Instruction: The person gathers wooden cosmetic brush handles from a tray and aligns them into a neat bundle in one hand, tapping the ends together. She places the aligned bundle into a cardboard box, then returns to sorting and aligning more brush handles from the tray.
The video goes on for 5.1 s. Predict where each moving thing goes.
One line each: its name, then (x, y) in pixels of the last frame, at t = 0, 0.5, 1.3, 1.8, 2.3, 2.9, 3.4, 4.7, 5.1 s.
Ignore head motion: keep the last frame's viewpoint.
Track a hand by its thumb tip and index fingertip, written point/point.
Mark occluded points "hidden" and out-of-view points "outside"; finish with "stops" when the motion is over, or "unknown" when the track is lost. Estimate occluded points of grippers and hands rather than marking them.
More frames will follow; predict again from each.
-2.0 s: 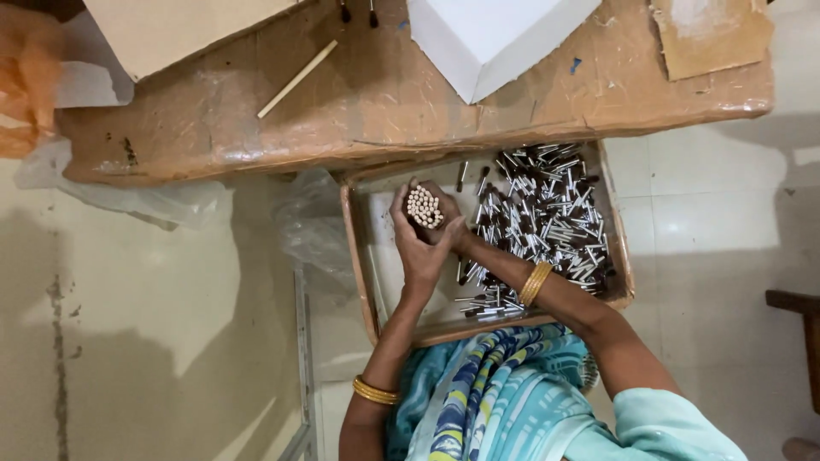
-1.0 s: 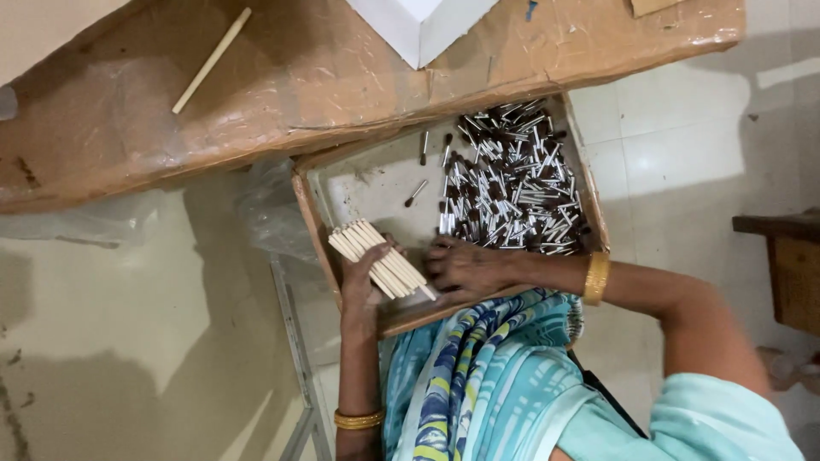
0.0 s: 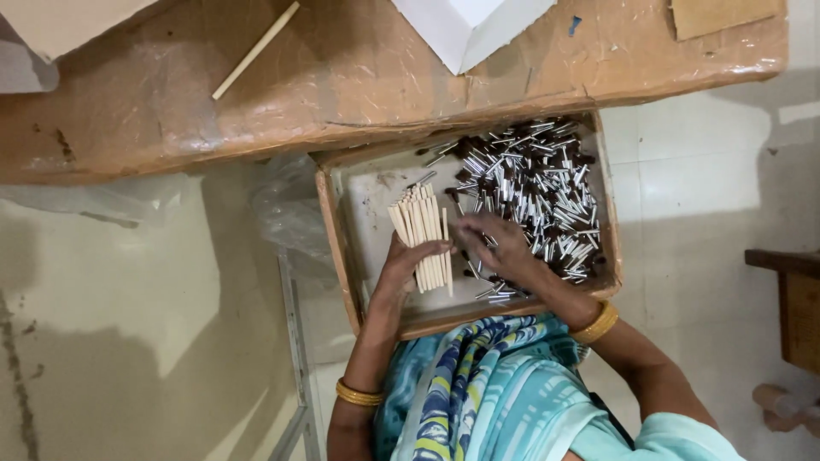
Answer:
bundle of wooden brush handles: (424, 237) (418, 236) (437, 238) (437, 245) (436, 250) stops
left hand: (444, 244)/(440, 224) (439, 239)/(434, 222) (458, 247)/(455, 220) (450, 258)/(451, 238) (450, 259)/(449, 240) (450, 255)/(439, 234) (439, 259)/(436, 241) (452, 254)/(444, 232) (450, 252)/(443, 235)
right hand: (462, 232)/(455, 222) (459, 263)/(445, 256) (458, 234)/(454, 233) (457, 240)/(454, 237) (457, 239)/(456, 243) (473, 229)/(465, 231) (475, 268)/(445, 264) (473, 226)/(468, 231) (478, 231)/(471, 234)

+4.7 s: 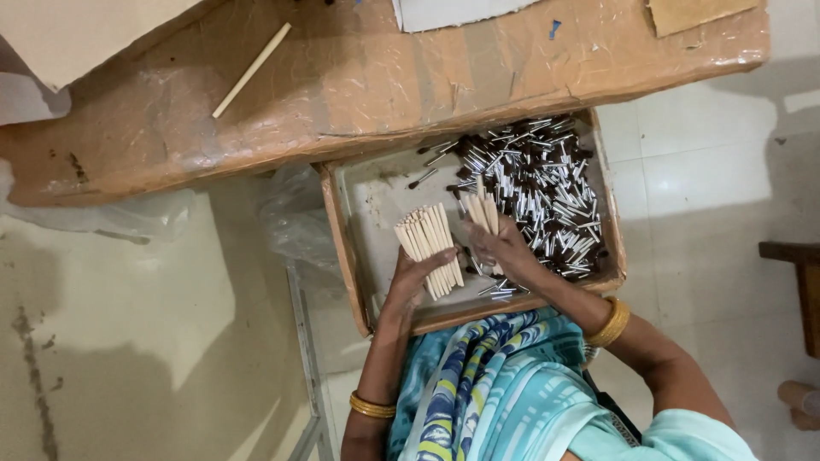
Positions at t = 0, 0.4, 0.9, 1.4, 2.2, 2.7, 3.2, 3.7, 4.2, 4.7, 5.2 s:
bundle of wooden brush handles: (432, 248) (432, 249) (429, 253) (433, 257) (432, 260) (436, 267) (431, 273) (435, 270) (444, 268) (432, 271) (431, 271)
left hand: (453, 253)/(445, 231) (451, 250)/(444, 234) (448, 252)/(439, 236) (451, 260)/(448, 243) (449, 260)/(441, 241) (457, 269)/(451, 249) (447, 268)/(446, 256) (454, 272)/(447, 251) (457, 273)/(450, 255) (447, 267)/(446, 254) (449, 271)/(445, 253)
right hand: (473, 224)/(468, 229) (478, 229)/(472, 231) (472, 274)/(453, 268) (470, 231)/(466, 240) (465, 267)/(467, 257) (463, 251)/(468, 234) (471, 295)/(455, 274) (460, 256)/(467, 242) (460, 253)/(474, 254) (480, 274)/(475, 261) (464, 280)/(471, 263)

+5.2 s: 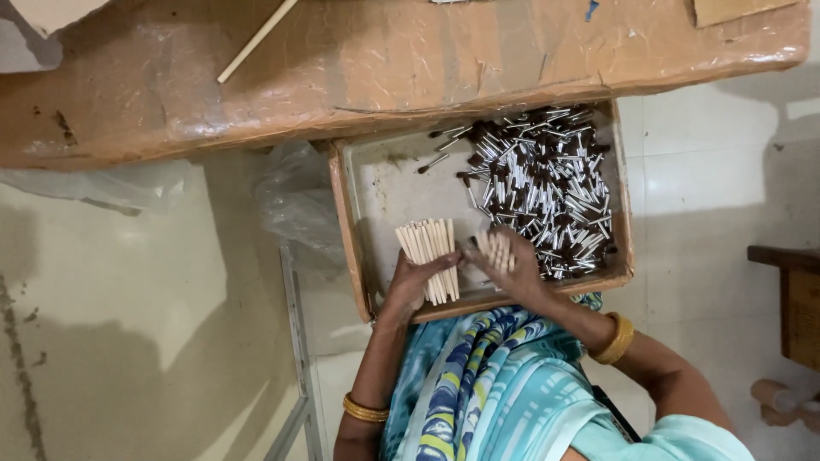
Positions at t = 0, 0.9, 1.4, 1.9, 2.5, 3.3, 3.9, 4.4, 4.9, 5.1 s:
bundle of wooden brush handles: (433, 259) (446, 269) (452, 258) (461, 256) (459, 255) (455, 277) (468, 251) (463, 265) (467, 269) (484, 231)
left hand: (452, 260)/(448, 241) (453, 264)/(450, 248) (461, 265)/(457, 246) (456, 264)/(454, 242) (457, 272)/(453, 242) (451, 278)/(457, 233) (458, 271)/(461, 231) (456, 271)/(466, 235) (446, 261)/(457, 224) (452, 255)/(461, 214)
right hand: (467, 270)/(475, 253) (472, 289)/(457, 269) (465, 252)/(469, 245) (467, 247)/(473, 227) (466, 258)/(471, 247) (484, 296)/(463, 276) (472, 250)/(473, 233) (474, 268)/(475, 238) (476, 261)/(457, 254) (465, 248)/(473, 228)

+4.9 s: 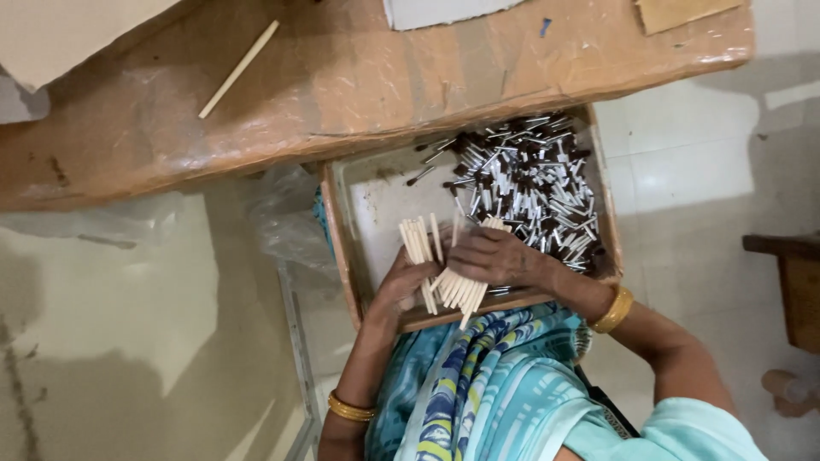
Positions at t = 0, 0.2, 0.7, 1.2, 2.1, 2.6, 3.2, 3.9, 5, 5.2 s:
bundle of wooden brush handles: (459, 275) (473, 237) (488, 259) (454, 285) (469, 251) (462, 294) (462, 252) (459, 288) (550, 20) (550, 29)
left hand: (438, 269)/(447, 232) (444, 263)/(450, 223) (448, 271)/(459, 249) (437, 280)/(452, 248) (454, 276)/(447, 251) (445, 283)/(460, 246) (450, 269)/(454, 246) (444, 254)/(462, 236) (609, 71)/outside (616, 65)/outside
right hand: (467, 267)/(448, 262) (456, 255)/(463, 236) (482, 272)/(489, 240) (467, 301)/(446, 273) (455, 263)/(464, 237) (469, 295)/(458, 263) (450, 260)/(459, 240) (461, 291)/(443, 262) (509, 76)/(515, 19) (518, 80)/outside

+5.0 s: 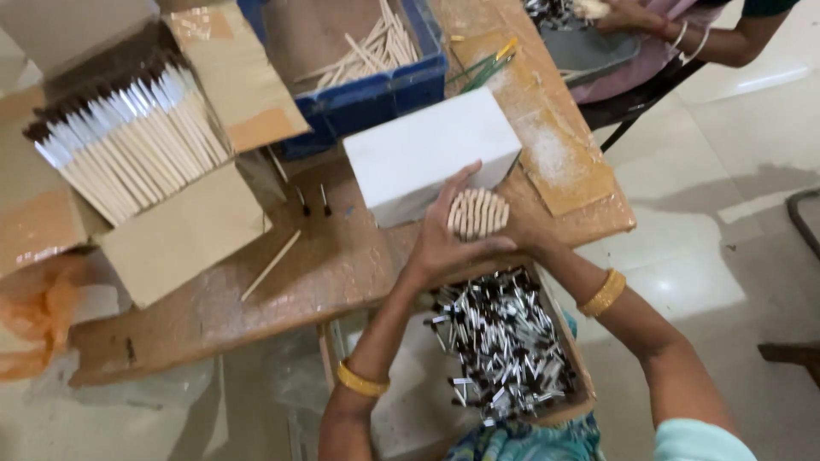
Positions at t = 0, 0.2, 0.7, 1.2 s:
bundle of wooden brush handles: (477, 214) (476, 221) (472, 221) (508, 337)
left hand: (511, 251)/(472, 160) (514, 247)/(478, 160) (505, 234)/(465, 176) (519, 325)/(528, 279)
right hand: (465, 244)/(461, 206) (468, 249)/(455, 194) (461, 260)/(454, 206) (477, 426)/(473, 435)

